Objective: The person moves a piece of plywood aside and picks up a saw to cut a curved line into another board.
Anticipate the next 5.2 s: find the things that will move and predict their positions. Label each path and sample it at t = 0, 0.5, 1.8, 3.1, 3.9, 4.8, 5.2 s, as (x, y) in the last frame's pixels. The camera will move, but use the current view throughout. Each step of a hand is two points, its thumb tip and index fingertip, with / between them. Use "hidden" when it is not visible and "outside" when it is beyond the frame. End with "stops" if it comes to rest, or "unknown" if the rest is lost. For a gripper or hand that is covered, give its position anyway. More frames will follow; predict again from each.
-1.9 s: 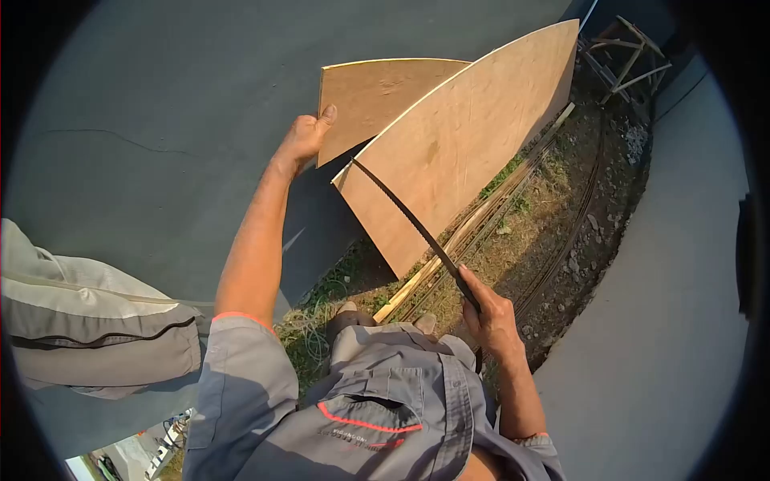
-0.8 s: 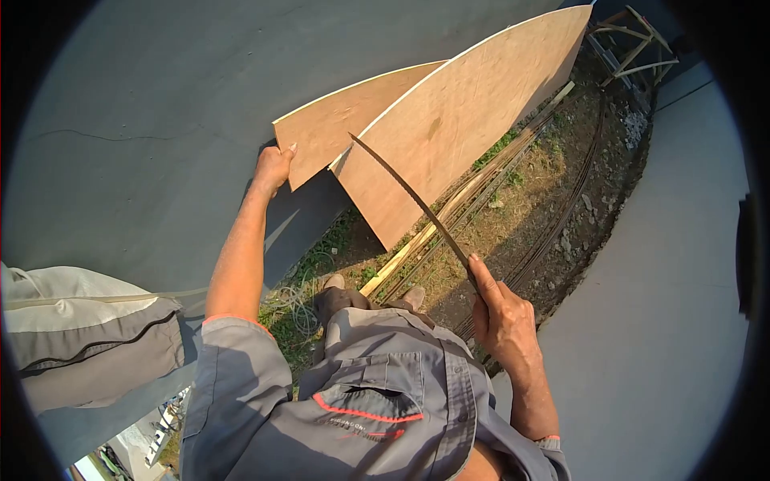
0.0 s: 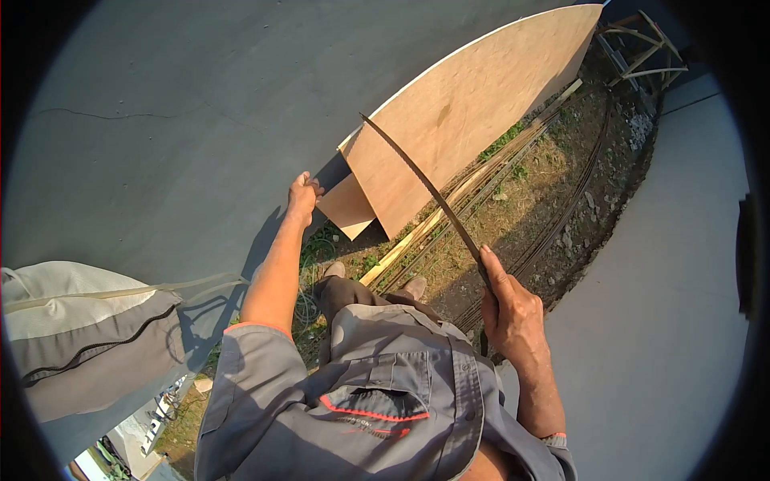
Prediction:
curved hand saw with orange handle: (439, 200) (445, 200) (505, 339) (634, 198) (617, 193) (632, 144) (631, 145)
large plywood sheet: (457, 108) (506, 112) (397, 89) stops
narrow plywood strip: (346, 207) (365, 234) stops
left hand: (315, 181)/(311, 177) (358, 168)/(355, 152) (343, 187)/(342, 188) (577, 154)/(573, 161) (594, 126)/(591, 132) (613, 125)/(609, 127) (593, 60)/(584, 53)
right hand: (489, 292)/(486, 248) (485, 287)/(487, 242) (500, 353)/(503, 352) (632, 207)/(632, 212) (618, 203)/(618, 210) (635, 151)/(635, 156) (638, 155)/(637, 156)

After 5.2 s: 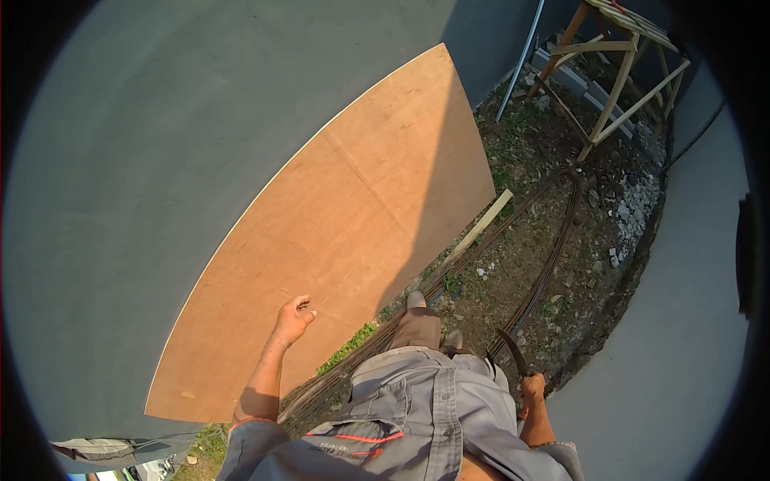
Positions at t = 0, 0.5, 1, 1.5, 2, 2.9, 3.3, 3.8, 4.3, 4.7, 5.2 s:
curved hand saw with orange handle: (519, 358) (510, 370) (510, 351) (504, 356) (521, 365) (606, 224) (325, 243) (340, 224) (330, 215) (277, 183) (260, 190)
large plywood sheet: (331, 234) (345, 209) (364, 203) (372, 207) (383, 227) (382, 268) (356, 289) (314, 317) (301, 309) (284, 274) (289, 256)
left hand: (314, 313)/(307, 298) (260, 220)/(243, 209) (267, 220)/(250, 220) (283, 245)/(275, 241) (290, 267)/(283, 253) (321, 298)/(309, 285) (340, 320)/(327, 302) (277, 396)/(265, 373) (249, 391)/(248, 381) (209, 371)/(208, 364) (197, 356)/(194, 356)
right hand: (526, 380)/(525, 379) (508, 392)/(513, 394) (506, 373)/(512, 377) (504, 377)/(509, 383) (512, 387)/(512, 394) (533, 298)/(538, 295) (434, 266)/(405, 236) (396, 263)/(393, 239) (392, 239)/(384, 221) (335, 206)/(335, 185) (311, 205)/(311, 189)

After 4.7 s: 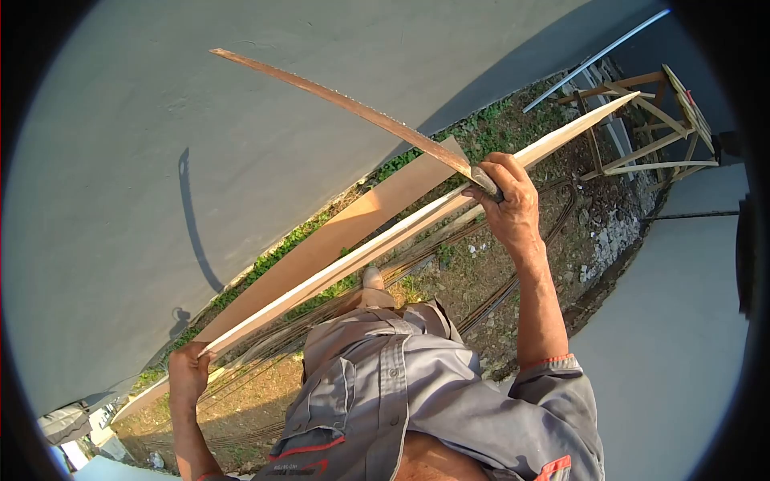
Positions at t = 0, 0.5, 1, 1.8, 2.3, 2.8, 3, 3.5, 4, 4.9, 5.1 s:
curved hand saw with orange handle: (385, 124) (357, 125) (564, 159) (477, 386) (486, 391) (492, 392) (487, 393) (515, 364) (502, 323) (502, 364) (500, 369)
large plywood sheet: (367, 253) (369, 224) (380, 191) (405, 162) (403, 151) (392, 146) (390, 147) (408, 145) (408, 137) (413, 151) (413, 151)
left hand: (210, 356)/(206, 347) (188, 334)/(183, 335) (188, 299)/(182, 295) (283, 134)/(275, 118) (271, 142)/(260, 118) (256, 137)/(246, 118) (258, 135)/(245, 113) (277, 137)/(263, 117) (292, 135)/(276, 125) (384, 323)/(376, 315) (385, 347)/(380, 343)
right hand: (466, 191)/(478, 167) (428, 173)/(437, 154) (522, 223)/(551, 209) (473, 400)/(470, 401) (479, 408)/(480, 408) (487, 405)/(490, 404) (484, 406)/(486, 407) (508, 378)/(509, 381) (500, 342)/(503, 342) (498, 378)/(500, 379) (499, 384)/(502, 383)

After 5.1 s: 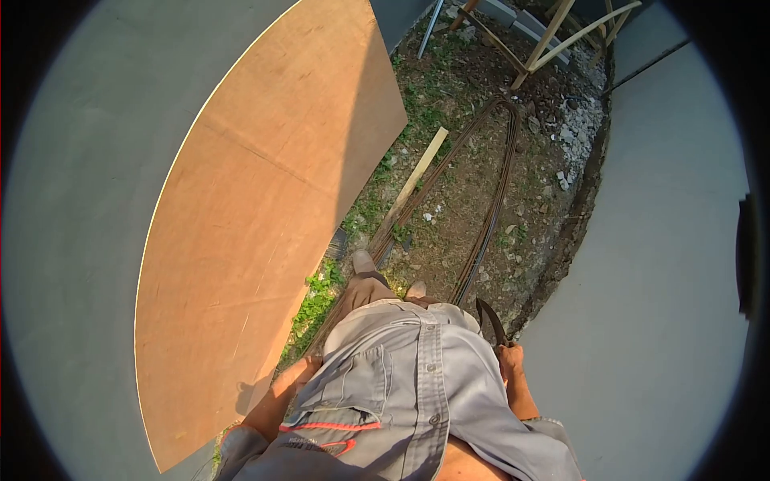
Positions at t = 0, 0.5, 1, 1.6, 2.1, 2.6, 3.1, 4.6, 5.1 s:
curved hand saw with orange handle: (497, 328) (505, 310) (494, 315) (484, 310) (458, 294) (450, 274) (441, 289) (537, 182) (558, 244)
large plywood sheet: (253, 198) (253, 198) (253, 198) (278, 169) (278, 157) (276, 157) (275, 156) (278, 148) (278, 147)
left hand: (334, 365)/(337, 360) (361, 394)/(364, 388) (339, 377)/(341, 369) (199, 180)/(189, 158) (203, 133)/(193, 110) (207, 119)/(199, 132) (207, 120)/(197, 130) stops
right hand: (501, 345)/(506, 342) (510, 330)/(513, 328) (497, 334)/(501, 332) (483, 329)/(486, 334) (457, 316)/(467, 315) (448, 299)/(456, 300) (441, 307)/(446, 310) unknown

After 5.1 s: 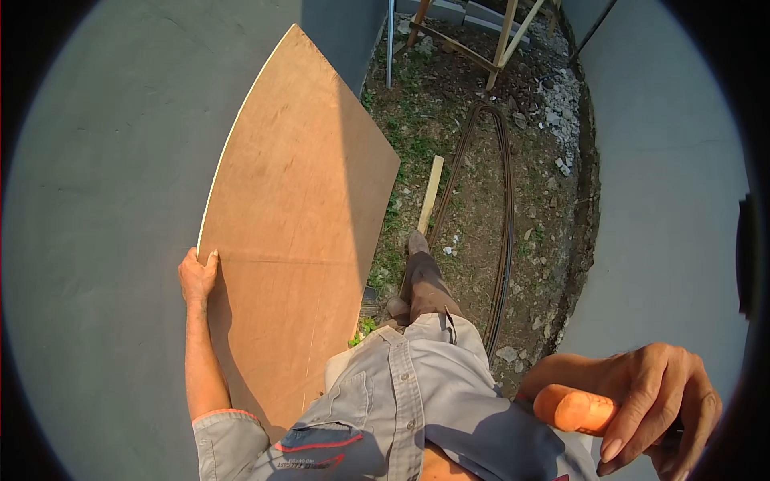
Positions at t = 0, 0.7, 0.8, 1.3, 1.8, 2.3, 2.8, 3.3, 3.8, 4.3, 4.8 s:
curved hand saw with orange handle: (596, 415) (487, 233) (483, 232) (433, 150) (372, 94) (346, 87) (337, 94) (337, 92) (334, 91) (334, 78) (336, 79)
large plywood sheet: (289, 247) (287, 246) (288, 246) (296, 215) (304, 154) (299, 135) (294, 144) (294, 143) (292, 144) (296, 138) (299, 134)
left hand: (214, 250)/(203, 256) (215, 251)/(204, 255) (215, 252)/(204, 256) (235, 149)/(218, 134) (291, 39)/(289, 50) (289, 48)/(286, 56) (292, 52)/(290, 55) stops

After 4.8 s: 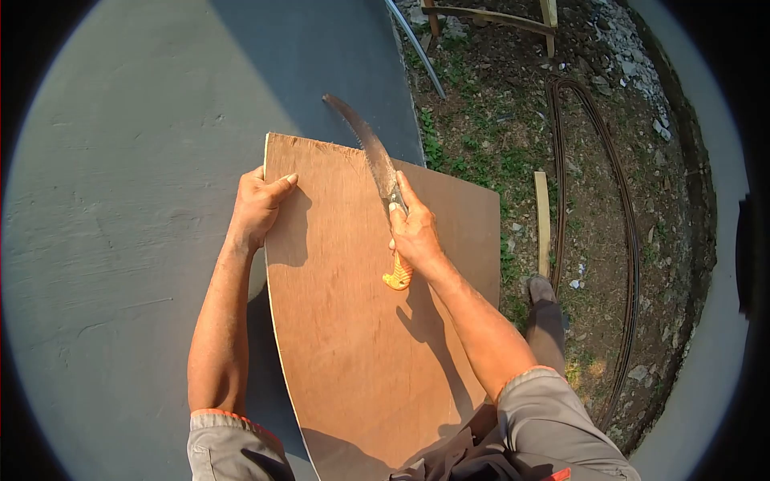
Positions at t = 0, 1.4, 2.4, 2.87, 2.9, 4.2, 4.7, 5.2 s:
curved hand saw with orange handle: (384, 174) (411, 229) (411, 226) (394, 200) stops
large plywood sheet: (373, 319) (370, 320) (374, 319) (377, 316) (380, 315) (366, 322) (376, 337) (371, 330)
right hand: (397, 223)/(404, 188) (429, 292)/(439, 251) (425, 284)/(436, 241) (407, 247)/(416, 210) (409, 248)/(418, 211) (406, 243)/(415, 214) (405, 245)/(419, 210) (406, 241)/(417, 208)

